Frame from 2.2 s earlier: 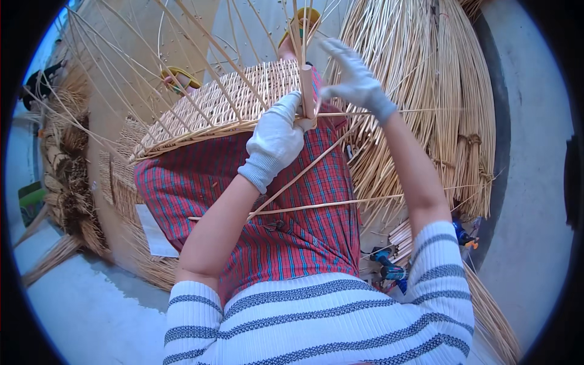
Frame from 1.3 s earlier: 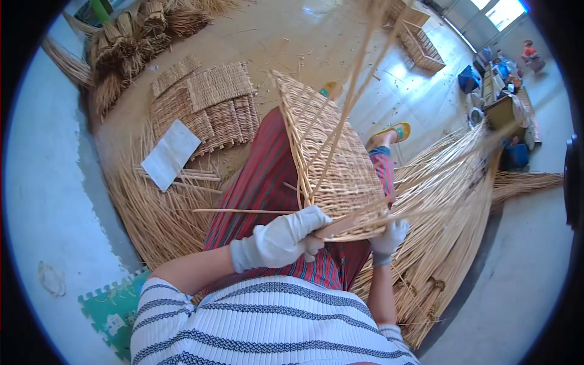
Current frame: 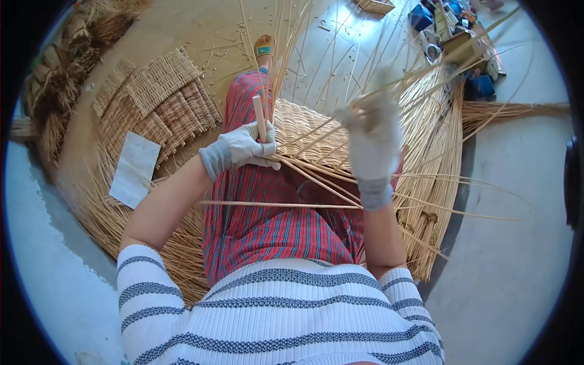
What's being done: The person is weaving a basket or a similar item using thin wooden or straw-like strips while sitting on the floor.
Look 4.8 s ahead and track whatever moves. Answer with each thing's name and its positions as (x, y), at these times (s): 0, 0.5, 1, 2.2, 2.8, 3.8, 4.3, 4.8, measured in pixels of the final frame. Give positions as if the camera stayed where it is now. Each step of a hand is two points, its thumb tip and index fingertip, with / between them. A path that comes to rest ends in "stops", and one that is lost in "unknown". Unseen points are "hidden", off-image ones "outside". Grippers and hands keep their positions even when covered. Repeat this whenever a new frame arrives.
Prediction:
woven wicker basket with upright stakes: (315, 137) (312, 135) (310, 152) (319, 138) (304, 139) (306, 136) (312, 134) (309, 133)
left hand: (276, 149)/(269, 139) (281, 153)/(273, 142) (289, 149)/(271, 145) (286, 139)/(267, 144) (287, 135)/(267, 137) (298, 160)/(309, 134) (294, 159)/(303, 138) (293, 161)/(304, 143)
right hand: (349, 107)/(377, 74) (370, 134)/(360, 130) (269, 76)/(271, 72) (371, 111)/(384, 78) (281, 75)/(287, 84) (336, 140)/(350, 139) (346, 180)/(346, 162) (348, 163)/(346, 156)

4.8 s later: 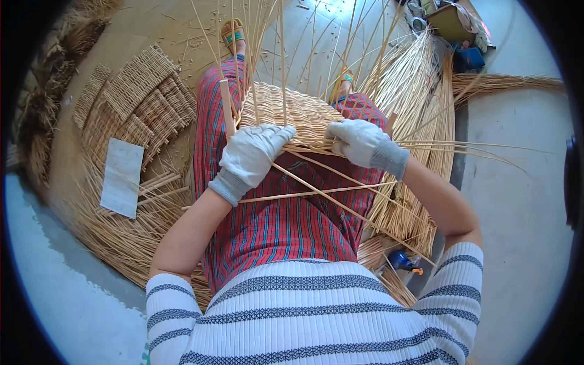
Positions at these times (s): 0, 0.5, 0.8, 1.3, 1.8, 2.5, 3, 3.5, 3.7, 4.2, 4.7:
left hand: (278, 148)/(288, 129) (274, 152)/(283, 135) (273, 147)/(285, 132) (269, 140)/(279, 131) (302, 149)/(312, 127) (298, 150)/(310, 131) (295, 150)/(306, 139) (293, 148)/(307, 136) (292, 149)/(306, 137) (293, 146)/(306, 133) (305, 155)/(319, 137)
right hand: (337, 145)/(334, 138) (364, 204)/(370, 168) (351, 178)/(345, 168) (349, 69)/(401, 45) (286, 23)/(278, 38) (346, 142)/(359, 140) (394, 151)/(390, 140) (401, 150)/(406, 146) (401, 141)/(405, 145) (414, 127)/(436, 115) (297, 66)/(303, 67)

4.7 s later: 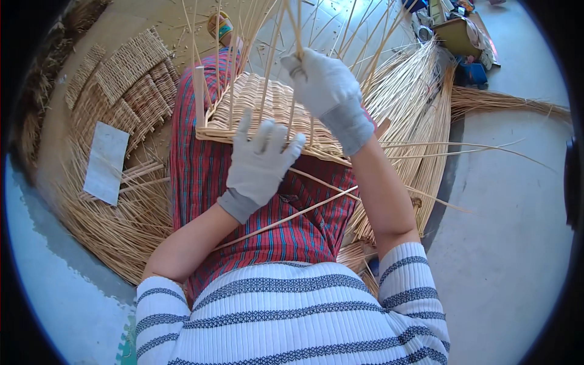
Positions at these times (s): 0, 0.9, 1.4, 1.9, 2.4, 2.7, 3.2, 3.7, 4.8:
woven wicker basket with upright stakes: (272, 111) (284, 115) (277, 114) (273, 113) (277, 115) (283, 120) (278, 114) (290, 113) (272, 108)
left hand: (289, 158)/(305, 140) (297, 155)/(310, 141) (303, 152)/(315, 136) (323, 157)/(342, 136) (319, 160)/(335, 146) (308, 156)/(328, 145) (307, 146)/(329, 123) (316, 127)/(339, 110) (310, 180)/(311, 172)
right hand: (289, 62)/(297, 64) (362, 171)/(367, 156) (469, 141)/(488, 139) (333, 55)/(333, 50) (362, 188)/(356, 188) (374, 175)/(362, 167) (354, 90)/(366, 55) (343, 100)/(346, 84) (345, 135)/(364, 126)

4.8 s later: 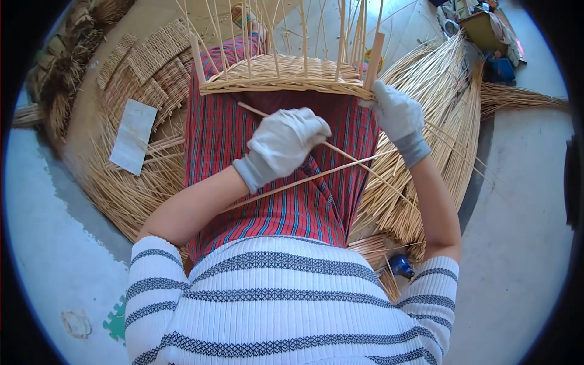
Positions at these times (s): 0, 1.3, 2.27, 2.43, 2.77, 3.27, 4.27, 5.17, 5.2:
left hand: (322, 142)/(323, 135) (298, 98)/(305, 92) (337, 93)/(343, 101) (335, 94)/(341, 105) (326, 102)/(326, 110) (344, 117)/(345, 108) (311, 110)/(316, 105) (299, 111)/(311, 99) (299, 111)/(312, 98)
right hand: (361, 102)/(379, 93) (364, 110)/(373, 94) (361, 14)/(367, 24) (368, 19)/(379, 34) (366, 46)/(376, 31) (395, 33)/(393, 26) (339, 101)/(338, 100) (332, 95)/(322, 99) (333, 96)/(323, 98)

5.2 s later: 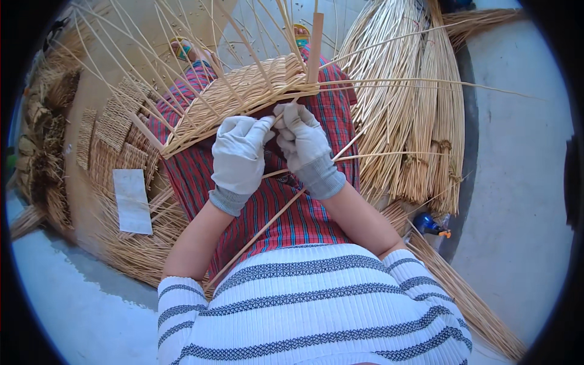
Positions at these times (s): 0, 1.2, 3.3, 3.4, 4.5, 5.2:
woven wicker basket with upright stakes: (239, 99) (233, 97) (229, 103) (229, 102) (232, 96) (223, 101)
long thin wicker strip: (283, 209) (283, 209) (283, 209) (283, 209) (341, 219) (377, 130)
left hand: (262, 136)/(268, 119) (272, 108)/(265, 81) (315, 146)/(323, 126) (309, 137)/(316, 115) (304, 110)/(298, 103) (292, 149)/(302, 142)
right hand: (289, 105)/(281, 111) (305, 94)/(301, 95) (321, 102)/(320, 70) (322, 102)/(320, 71) (324, 224)/(294, 222) (433, 145)/(427, 129)

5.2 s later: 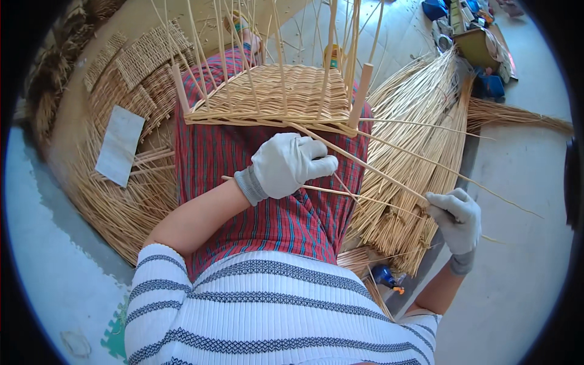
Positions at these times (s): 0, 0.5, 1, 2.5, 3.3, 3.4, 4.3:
woven wicker basket with upright stakes: (276, 96) (274, 97) (277, 98) (263, 100) (264, 102) (262, 101) (285, 92)
long thin wicker strip: (397, 182) (392, 198) (403, 179) (430, 146) (440, 156) (440, 148) (441, 135)
left hand: (316, 168)/(329, 166) (316, 171)/(328, 168) (314, 169)/(327, 164) (367, 93)/(359, 90) (364, 98)/(353, 98) (363, 100)/(350, 101) (337, 138)/(339, 119)
right hand: (431, 211)/(433, 197) (421, 222)/(421, 213) (429, 200)/(421, 184) (345, 131)/(363, 118) (361, 128)/(360, 117) (359, 127)/(358, 117) (365, 139)/(373, 130)

